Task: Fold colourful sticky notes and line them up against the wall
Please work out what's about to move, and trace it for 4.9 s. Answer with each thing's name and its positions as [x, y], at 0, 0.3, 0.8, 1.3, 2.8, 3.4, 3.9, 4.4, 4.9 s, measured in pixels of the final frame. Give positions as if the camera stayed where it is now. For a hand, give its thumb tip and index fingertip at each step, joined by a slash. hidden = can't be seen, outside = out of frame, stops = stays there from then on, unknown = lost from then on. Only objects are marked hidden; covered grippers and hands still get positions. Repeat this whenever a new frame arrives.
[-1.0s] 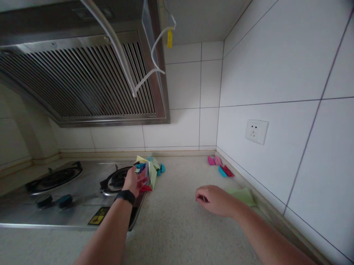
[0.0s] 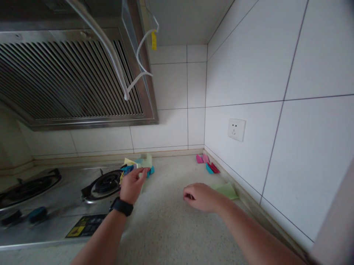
small light green paper boat: [147, 160] [177, 190] [175, 194] [176, 194] [177, 192] [175, 186] [173, 187] [179, 200] [179, 198]
left hand: [148, 172]/[148, 171] [174, 196]/[170, 196] [177, 198]/[176, 192] [177, 195]/[174, 197] [173, 189]/[176, 192] [173, 188]/[172, 186] [173, 189]/[173, 189] [178, 197]/[177, 202] [180, 199]/[182, 203]
right hand: [188, 199]/[186, 201] [184, 192]/[181, 180] [181, 196]/[180, 195] [179, 195]/[180, 199] [181, 190]/[181, 194] [181, 186]/[180, 189] [181, 190]/[181, 190] [180, 198]/[183, 200] [178, 195]/[182, 200]

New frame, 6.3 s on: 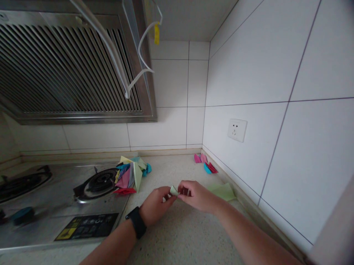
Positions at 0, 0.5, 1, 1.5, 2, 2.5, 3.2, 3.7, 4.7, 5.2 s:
small light green paper boat: [174, 191] [176, 193] [175, 193] [174, 194] [178, 198] [176, 191] [176, 186] [175, 187] [199, 168] [206, 168]
left hand: [176, 196]/[175, 201] [174, 193]/[174, 195] [176, 194]/[172, 194] [177, 196]/[173, 195] [177, 195]/[173, 196] [173, 189]/[169, 190] [169, 184]/[169, 186] [167, 183]/[169, 182] [171, 191]/[175, 187] [173, 197]/[177, 196]
right hand: [180, 198]/[180, 196] [181, 199]/[181, 198] [181, 196]/[181, 196] [180, 198]/[181, 199] [181, 197]/[183, 201] [181, 189]/[181, 189] [183, 184]/[183, 186] [184, 187]/[182, 187] [195, 180]/[199, 175] [200, 178]/[208, 177]

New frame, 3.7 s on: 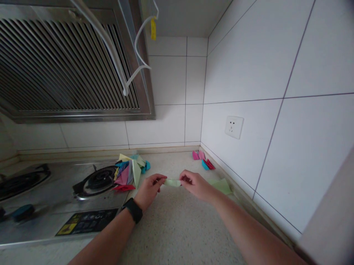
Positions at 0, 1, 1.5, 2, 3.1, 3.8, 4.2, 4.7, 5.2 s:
small light green paper boat: [173, 183] [197, 165] [203, 164] stops
left hand: [165, 179]/[167, 178] [169, 187]/[173, 183] [172, 192]/[175, 192] [172, 195]/[176, 196] [174, 196]/[177, 197] [173, 197]/[177, 197] [172, 196]/[176, 197] [172, 200]/[176, 200] [165, 192]/[168, 193]
right hand: [182, 183]/[180, 183] [192, 176]/[197, 172] [198, 174]/[206, 174] [199, 176]/[206, 174] [201, 178]/[206, 174] [200, 172]/[202, 169] [185, 186]/[187, 181] [167, 213]/[162, 183] [173, 208]/[168, 193]

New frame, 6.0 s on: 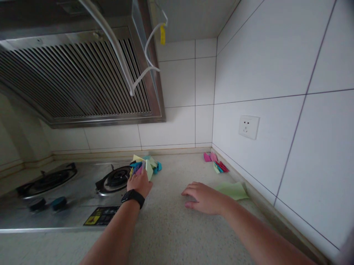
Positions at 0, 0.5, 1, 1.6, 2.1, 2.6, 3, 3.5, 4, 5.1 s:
light green paper airplane: [149, 169] [151, 165] [156, 162] [183, 177] [182, 177] [184, 175] [185, 172] [186, 172] [187, 174] [185, 170]
left hand: [149, 181]/[147, 174] [148, 178]/[148, 172] [154, 174]/[153, 173] [184, 195]/[185, 192] [186, 192]/[189, 191] [183, 186]/[185, 184] [185, 187]/[185, 182] [185, 189]/[187, 188] [185, 190]/[186, 191] [180, 183]/[180, 184]
right hand: [186, 207]/[182, 197] [188, 207]/[183, 198] [187, 196]/[181, 190] [185, 194]/[185, 189] [188, 191]/[184, 188] [189, 188]/[188, 188] [189, 185]/[189, 186] [190, 185]/[188, 185] [189, 187]/[188, 186] [197, 174]/[204, 158]

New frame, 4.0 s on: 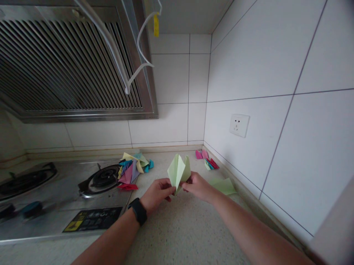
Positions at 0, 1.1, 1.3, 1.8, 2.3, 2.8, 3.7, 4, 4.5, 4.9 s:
light green paper airplane: [179, 172] [177, 169] [178, 171] [179, 173] [179, 175] [182, 173] [216, 185] [216, 186] [209, 194] [214, 192]
left hand: [177, 188]/[178, 189] [171, 182]/[171, 182] [170, 180]/[169, 184] [170, 179]/[169, 184] [165, 174]/[168, 175] [171, 179]/[170, 172] [177, 194]/[180, 193] [177, 194]/[180, 194] [178, 196]/[181, 196] [178, 196]/[181, 198]
right hand: [180, 185]/[179, 184] [189, 172]/[196, 155] [190, 172]/[189, 159] [187, 174]/[185, 166] [185, 178]/[184, 169] [192, 174]/[190, 166] [224, 180]/[220, 174] [225, 183]/[219, 176] [216, 191]/[209, 190] [217, 189]/[212, 189]

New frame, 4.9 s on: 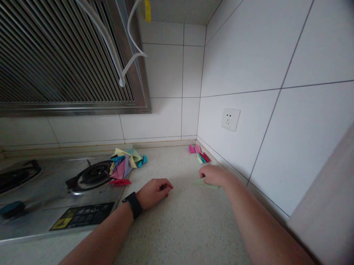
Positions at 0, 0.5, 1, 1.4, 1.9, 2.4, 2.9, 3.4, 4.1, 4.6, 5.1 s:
light green paper airplane: [206, 183] [201, 181] [217, 173] stops
purple paper airplane: [127, 167] [127, 167] [127, 167] [127, 167] [129, 161] [129, 157] [135, 151] [167, 164] [175, 168] [178, 162] [181, 162]
left hand: [171, 189]/[174, 190] [171, 190]/[174, 191] [168, 188]/[172, 189] [133, 168]/[130, 167] [133, 172]/[130, 174] [126, 162]/[125, 163] [126, 155]/[126, 153] [151, 164]/[152, 162] [160, 170]/[160, 168] [159, 172]/[160, 173] [157, 171]/[158, 171]
right hand: [209, 180]/[204, 180] [211, 180]/[204, 179] [177, 191]/[178, 192] [181, 184]/[182, 186] [182, 185]/[182, 187] [182, 186]/[181, 188] [182, 186]/[181, 189] [182, 175]/[179, 172] [182, 166]/[184, 168] [185, 164]/[184, 168] [187, 161]/[186, 159]

